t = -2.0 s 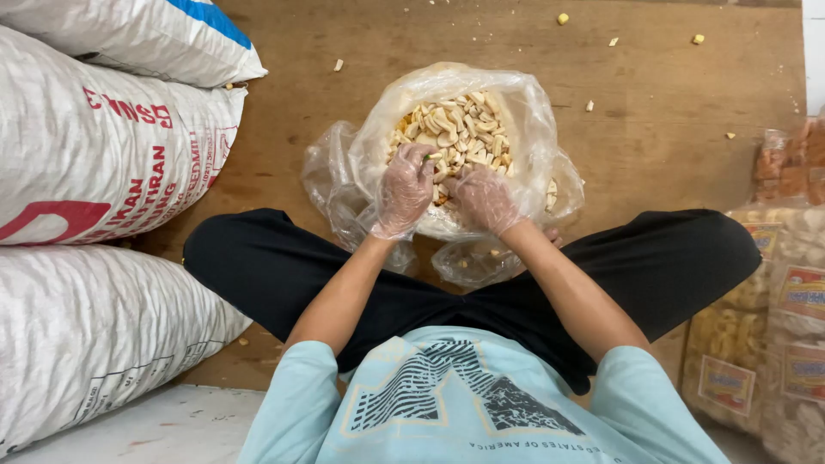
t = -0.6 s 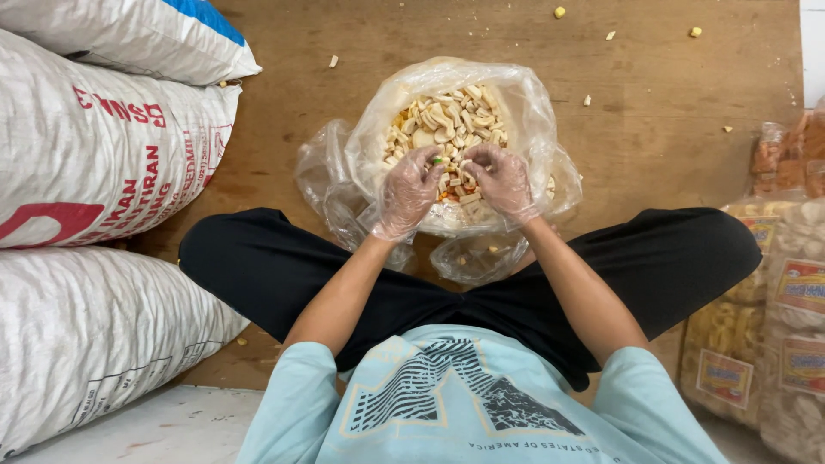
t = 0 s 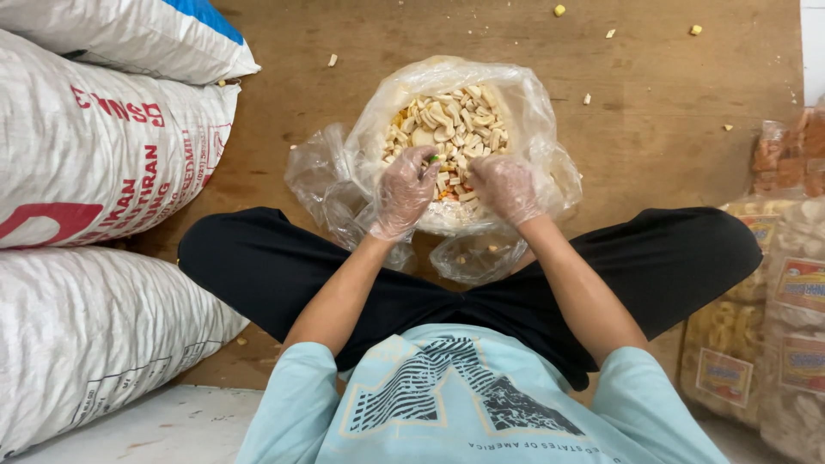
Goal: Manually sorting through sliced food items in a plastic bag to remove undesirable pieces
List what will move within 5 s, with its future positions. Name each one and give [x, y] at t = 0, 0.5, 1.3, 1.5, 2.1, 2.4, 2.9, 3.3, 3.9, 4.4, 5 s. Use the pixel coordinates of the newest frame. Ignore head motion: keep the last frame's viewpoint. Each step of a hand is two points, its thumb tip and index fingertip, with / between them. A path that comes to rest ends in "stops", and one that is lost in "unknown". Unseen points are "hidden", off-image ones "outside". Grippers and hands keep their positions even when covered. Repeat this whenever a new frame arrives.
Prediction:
small red food piece: hidden hidden hidden hidden hidden [476, 170] [487, 228] hidden hidden hidden hidden
left hand: [438, 160]/[435, 152] [444, 163]/[440, 152] [446, 165]/[443, 154] [446, 168]/[442, 155] [446, 172]/[444, 161] [444, 168]/[451, 161] [472, 238]/[477, 229] [471, 263]/[477, 259] [479, 251]/[482, 247] [488, 229]/[482, 237] [478, 257]/[484, 246]
right hand: [470, 177]/[471, 171] [464, 191]/[470, 176] [460, 182]/[456, 174] [465, 185]/[459, 179] [461, 181]/[462, 175] [477, 175]/[480, 169] [491, 233]/[489, 224] [490, 261]/[494, 255] [485, 240]/[493, 243] [491, 237]/[497, 234] [488, 247]/[488, 245]

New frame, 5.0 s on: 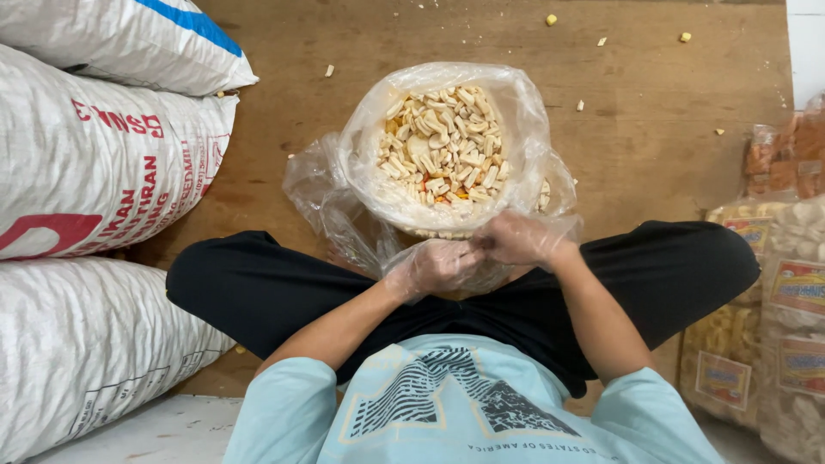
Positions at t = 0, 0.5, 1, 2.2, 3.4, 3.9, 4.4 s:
small yellowish food piece: hidden hidden hidden hidden [463, 167] [484, 191] hidden
left hand: [473, 264]/[479, 252] [438, 185]/[439, 188] [428, 190]/[426, 197] [432, 185]/[428, 191] [444, 171]/[448, 163] [459, 191]/[465, 187] [484, 250]/[490, 241]
right hand: [484, 254]/[484, 252] [465, 190]/[466, 187] [461, 199]/[477, 187] [460, 194]/[459, 181] [464, 171]/[467, 157] [482, 195]/[480, 187] [503, 233]/[498, 228]

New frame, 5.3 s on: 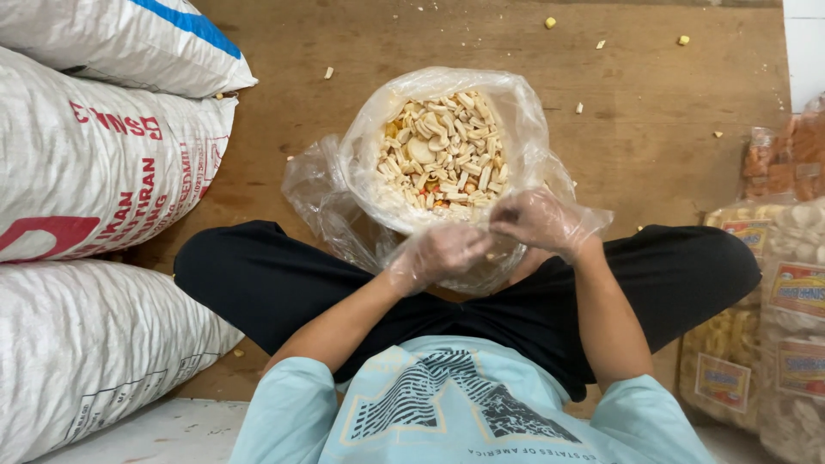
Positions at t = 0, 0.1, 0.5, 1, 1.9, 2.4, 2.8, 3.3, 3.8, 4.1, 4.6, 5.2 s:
left hand: [482, 248]/[488, 241] [468, 219]/[471, 214] [444, 191]/[443, 198] [442, 211]/[444, 208] [446, 210]/[443, 203] [450, 201]/[445, 197] [450, 201]/[443, 200] [443, 206]/[439, 206] [444, 207]/[440, 202] [444, 206]/[437, 202] [454, 221]/[450, 203] [455, 215]/[449, 203]
right hand: [492, 229]/[490, 222] [484, 214]/[481, 208] [467, 188]/[469, 191] [472, 194]/[473, 190] [471, 200]/[474, 197] [466, 197]/[466, 190] [465, 191]/[460, 175] [464, 189]/[460, 181] [461, 194]/[465, 191] [462, 201]/[468, 199] [459, 205]/[464, 193] [463, 200]/[453, 172]

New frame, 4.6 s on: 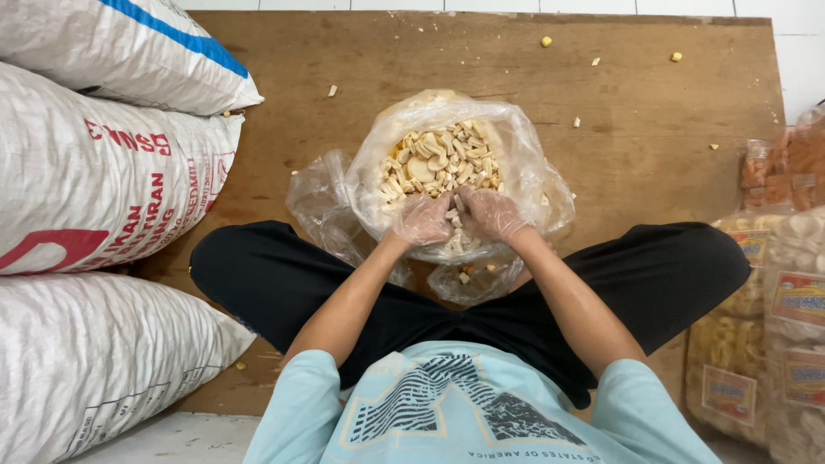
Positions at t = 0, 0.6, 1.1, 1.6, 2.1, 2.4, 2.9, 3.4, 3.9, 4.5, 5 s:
small red-orange food piece: hidden hidden [455, 193] [465, 182] [461, 197] [460, 195] [464, 192] [465, 198] [487, 242] [493, 266] [466, 271]
left hand: [454, 234]/[451, 216] [455, 228]/[450, 217] [450, 195]/[451, 170] [440, 184]/[453, 174] [452, 189]/[456, 170] [456, 188]/[442, 156] [465, 195]/[465, 189] [463, 198]/[464, 194] [481, 250]/[474, 245] [474, 262]/[471, 261] [448, 205]/[450, 193]
right hand: [459, 219]/[464, 207] [462, 214]/[453, 187] [462, 196]/[464, 184] [468, 184]/[470, 161] [461, 201]/[457, 184] [460, 199]/[460, 186] [463, 194]/[461, 180] [464, 204]/[465, 191] [491, 240]/[490, 233] [504, 261]/[498, 256] [476, 211]/[476, 205]

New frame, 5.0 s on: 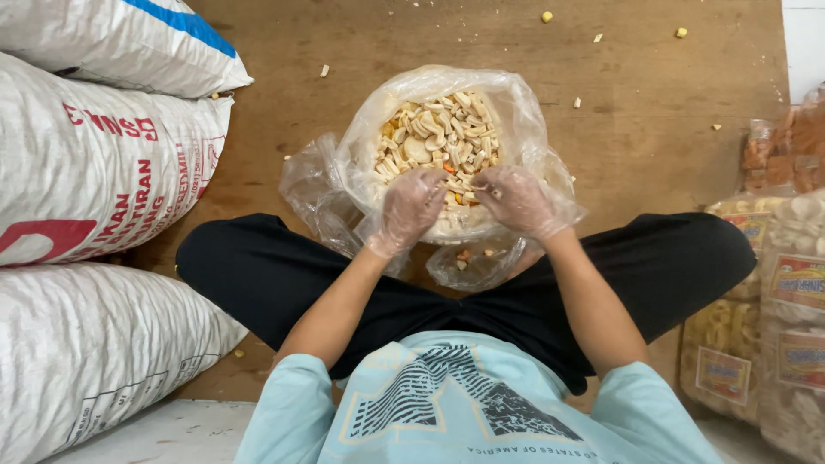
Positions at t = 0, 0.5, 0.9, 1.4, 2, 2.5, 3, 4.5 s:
left hand: [445, 190]/[446, 178] [438, 192]/[434, 191] [442, 209]/[438, 201] [437, 201]/[432, 211] [434, 204]/[425, 213] [438, 206]/[435, 207] [436, 191]/[434, 196] [435, 196]/[429, 201]
right hand: [474, 196]/[473, 190] [443, 180]/[439, 169] [445, 184]/[442, 172] [446, 178]/[444, 174] [449, 178]/[444, 169] [445, 183]/[440, 176] [440, 187]/[436, 179] [443, 184]/[449, 179]

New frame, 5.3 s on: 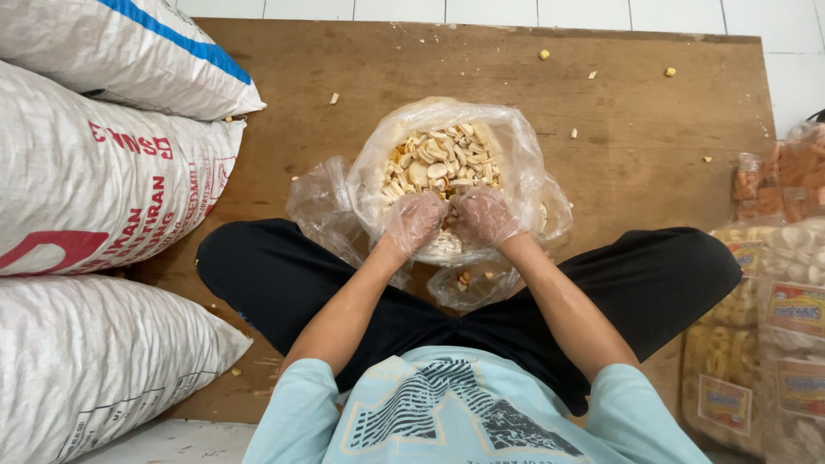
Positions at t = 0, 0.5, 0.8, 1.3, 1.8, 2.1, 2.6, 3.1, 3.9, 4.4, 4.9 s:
small orange food piece: hidden hidden hidden hidden hidden [444, 186] [444, 183] [451, 191] [478, 241] [492, 270] hidden
left hand: [442, 218]/[438, 224] [439, 219]/[440, 226] [441, 214]/[441, 219] [438, 195]/[444, 185] [441, 192]/[450, 180] [441, 190]/[446, 178] [440, 189]/[442, 178] [453, 194]/[447, 181] [470, 245]/[468, 239] [477, 270]/[472, 269] [459, 221]/[458, 217]
right hand: [452, 227]/[457, 210] [452, 226]/[458, 213] [456, 221]/[455, 207] [465, 188]/[465, 157] [463, 186]/[459, 165] [456, 190]/[453, 173] [461, 186]/[456, 171] [443, 202]/[444, 189] [481, 241]/[485, 234] [494, 273]/[499, 263] [480, 227]/[480, 222]

